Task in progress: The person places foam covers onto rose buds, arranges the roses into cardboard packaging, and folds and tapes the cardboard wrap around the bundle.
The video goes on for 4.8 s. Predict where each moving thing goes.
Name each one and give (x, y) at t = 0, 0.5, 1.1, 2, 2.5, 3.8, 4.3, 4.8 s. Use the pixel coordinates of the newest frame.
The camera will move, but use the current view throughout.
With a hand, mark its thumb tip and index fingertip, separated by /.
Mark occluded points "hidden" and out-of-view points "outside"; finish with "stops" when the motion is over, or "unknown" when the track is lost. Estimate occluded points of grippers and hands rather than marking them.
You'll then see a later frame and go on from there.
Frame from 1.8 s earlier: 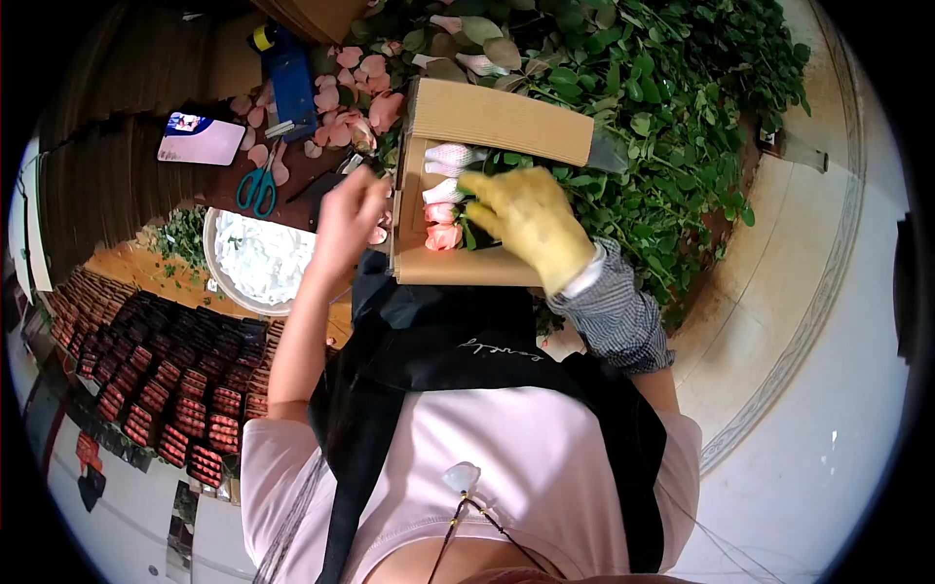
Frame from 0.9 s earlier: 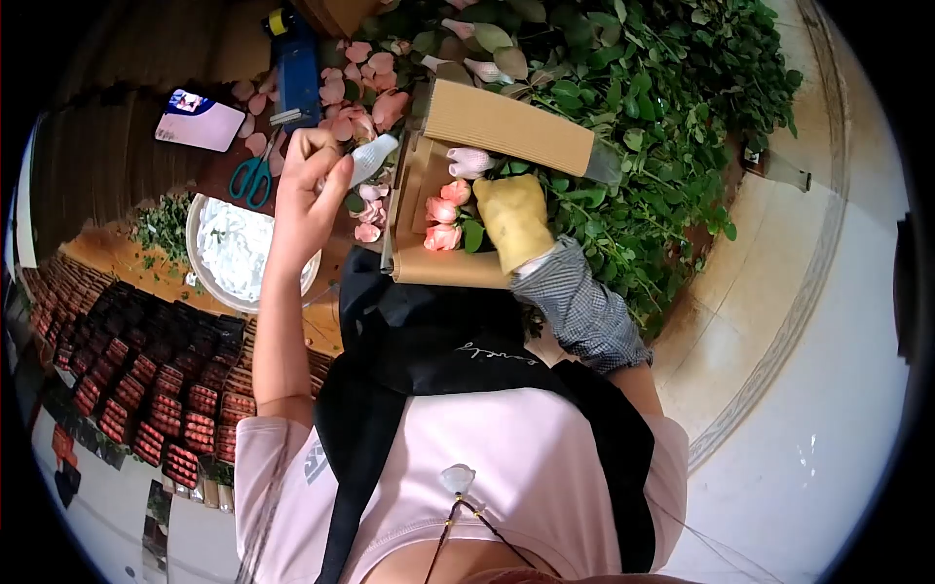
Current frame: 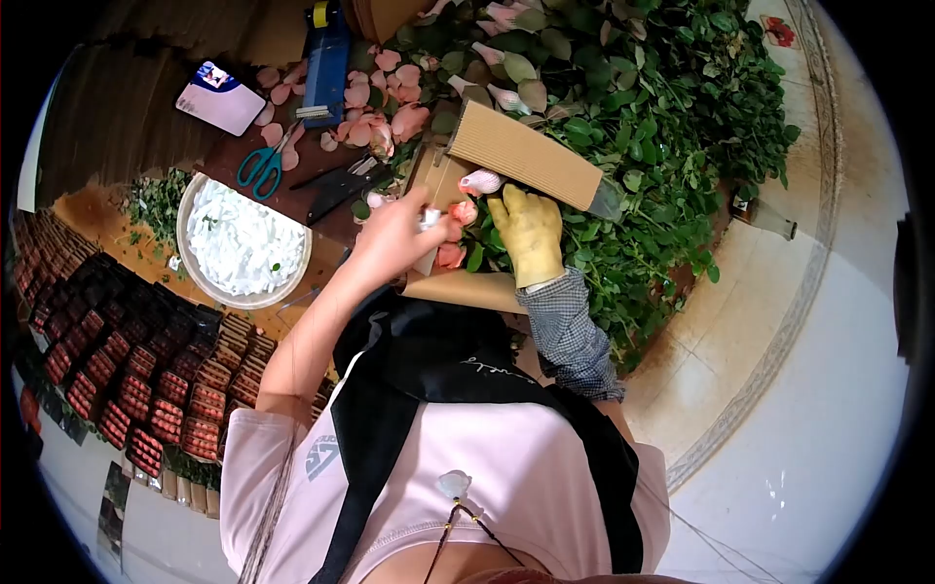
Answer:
white foam bud cover: (481, 181) (324, 241) hidden hidden hidden hidden hidden hidden
leafy rose with bare pink bud: hidden (485, 178) (476, 180) (476, 180) (476, 180) (467, 172) (462, 169) (457, 168)
left hand: (443, 222)/(424, 216) (314, 242)/(304, 245) (408, 217)/(404, 215) (440, 235)/(438, 221) (457, 266)/(447, 251) (472, 248)/(463, 227) (468, 255)/(460, 242) (466, 254)/(465, 245)
right hand: (493, 204)/(507, 197) (504, 197)/(512, 193) (503, 233)/(500, 201) (460, 258)/(469, 233) (465, 221)/(471, 215) (492, 207)/(492, 177) (484, 209)/(484, 177) (480, 197)/(481, 176)

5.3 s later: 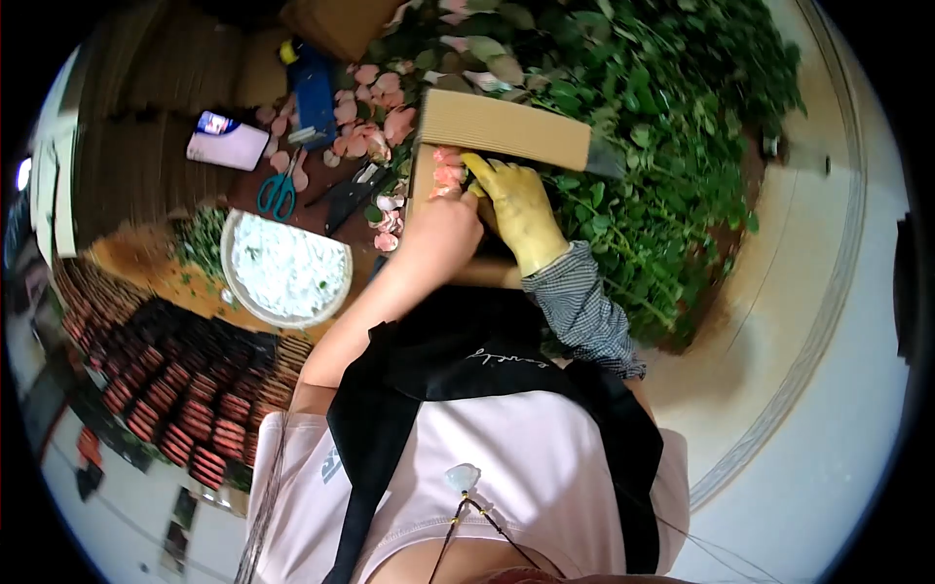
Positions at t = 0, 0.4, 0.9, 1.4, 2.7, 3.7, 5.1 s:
corrugated cardboard sheet: hidden hidden hidden (474, 235) (470, 232) (507, 208) (507, 208)
small cardboard strip: hidden hidden hidden hidden (443, 215) (468, 191) (468, 191)
left hand: (469, 222)/(459, 219) (455, 212)/(462, 192) (368, 168)/(401, 168) (290, 80)/(266, 86) (445, 192)/(424, 189) (455, 276)/(467, 229) (459, 277)/(470, 234)
right hand: (475, 187)/(469, 161) (531, 303)/(540, 288) (472, 233)/(465, 179) (472, 218)/(459, 163) (468, 202)/(465, 166) (640, 141)/(648, 119) (666, 60)/(690, 34)

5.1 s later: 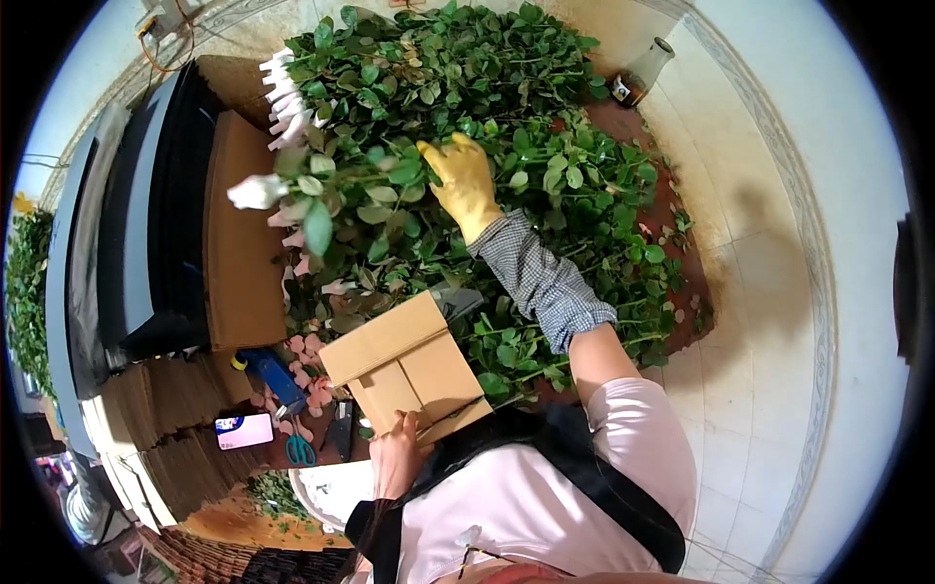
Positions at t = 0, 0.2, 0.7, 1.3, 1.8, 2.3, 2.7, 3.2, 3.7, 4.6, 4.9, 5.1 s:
leafy rose with foam-covered bud: hidden hidden hidden hidden hidden (411, 216) (491, 236) (533, 367) (534, 368) (519, 383) stops
leafy rose with foam-covered bud: hidden hidden hidden hidden hidden hidden hidden hidden hidden (525, 271) (633, 237) (587, 223)
leafy rose with foam-covered bud: (406, 169) (408, 168) (417, 210) hidden hidden hidden hidden hidden hidden hidden hidden hidden
left hand: (429, 448)/(412, 419) (427, 448)/(410, 420) (428, 447)/(410, 421) (429, 448)/(411, 419) (427, 445)/(412, 421) (428, 443)/(412, 421) (433, 443)/(414, 426) (374, 399)/(391, 396) (413, 437)/(410, 414) (420, 433)/(410, 420) stops
right hand: (434, 181)/(422, 145) (439, 160)/(421, 143) (434, 219)/(432, 202) (459, 232)/(450, 207) (463, 222)/(458, 193) (478, 177)/(463, 168) (574, 211)/(556, 189) (580, 311)/(572, 309) (567, 323)/(562, 317) (557, 269)/(557, 263) (700, 246)/(696, 230) (664, 235)/(655, 222)

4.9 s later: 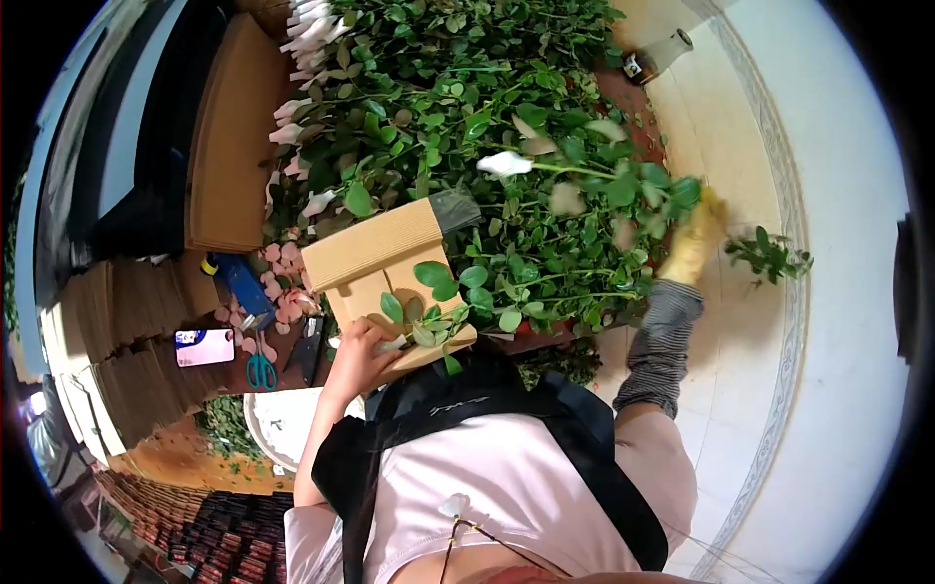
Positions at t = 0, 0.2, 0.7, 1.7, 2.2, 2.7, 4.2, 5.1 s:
leafy rose with foam-covered bud: (636, 182) (595, 160) hidden hidden hidden hidden hidden hidden
leafy rose with foam-covered bud: hidden hidden hidden (562, 173) (506, 290) (494, 282) (494, 282) hidden
leafy rose with foam-covered bud: hidden hidden hidden hidden hidden hidden (509, 113) (485, 280)
left hand: (396, 356)/(388, 340) (397, 355)/(388, 338) (398, 355)/(390, 339) (395, 350)/(387, 336) (388, 344)/(379, 326) (390, 348)/(381, 325) (392, 348)/(380, 323) (380, 340)/(376, 315)
right hand: (696, 206)/(694, 191) (665, 187)/(659, 173) (487, 167)/(474, 153) (634, 195)/(629, 181) (540, 287)/(529, 280) (425, 121)/(421, 91) (586, 154)/(580, 132) (517, 208)/(506, 176)

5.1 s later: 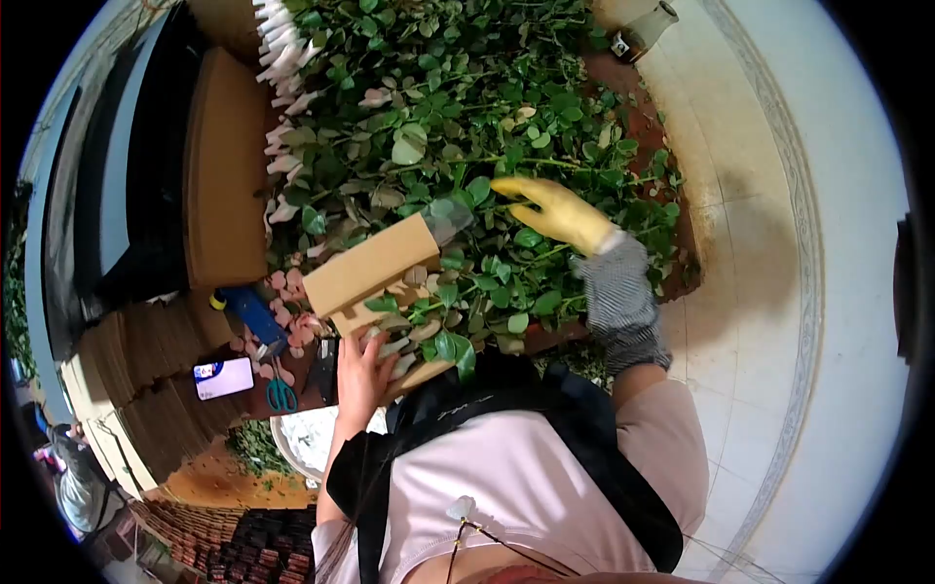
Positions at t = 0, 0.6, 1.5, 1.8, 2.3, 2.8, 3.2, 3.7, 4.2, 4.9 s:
leafy rose with foam-covered bud: hidden hidden hidden hidden hidden (400, 50) (439, 103) (447, 133) (471, 283) (485, 289)
right hand: (511, 214)/(497, 182) (489, 208)/(476, 199) (437, 110)/(434, 114) (442, 94)/(437, 85) (442, 97)/(436, 83) (427, 49)/(412, 45) (479, 94)/(472, 84) (564, 97)/(540, 74) (543, 264)/(530, 256) (531, 279)/(522, 255)

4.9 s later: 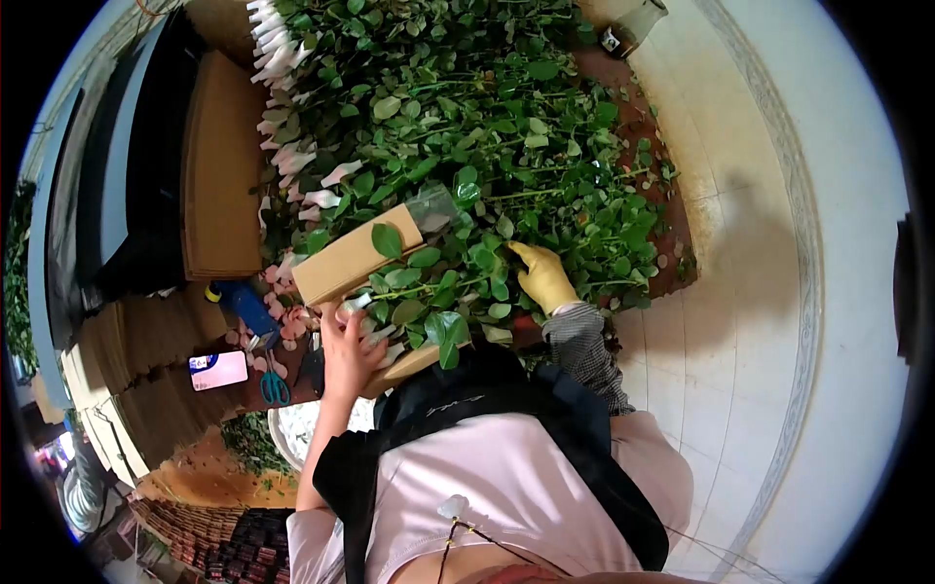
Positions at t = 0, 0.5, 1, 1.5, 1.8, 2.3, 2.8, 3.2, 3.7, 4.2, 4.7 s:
leafy rose with foam-covered bud: (446, 191) (446, 191) (466, 186) (474, 150) (521, 158) (479, 283) (488, 287) (470, 261) (463, 285) (464, 253) (378, 289)
left hand: (380, 341)/(362, 314) (381, 345)/(364, 312) (380, 343)/(364, 312) (382, 342)/(364, 313) (382, 342)/(364, 313) (378, 340)/(358, 316) (374, 339)/(359, 312) (381, 340)/(363, 315) (380, 341)/(360, 317) (385, 340)/(367, 315) (342, 358)/(346, 354)
right hand: (518, 269)/(510, 245) (491, 157)/(486, 136) (504, 189)/(506, 184) (552, 126)/(544, 111) (616, 159)/(589, 137) (543, 284)/(532, 275) (536, 272)/(537, 242) (527, 258)/(513, 244) (522, 292)/(506, 278) (507, 260)/(492, 246) (414, 339)/(381, 320)

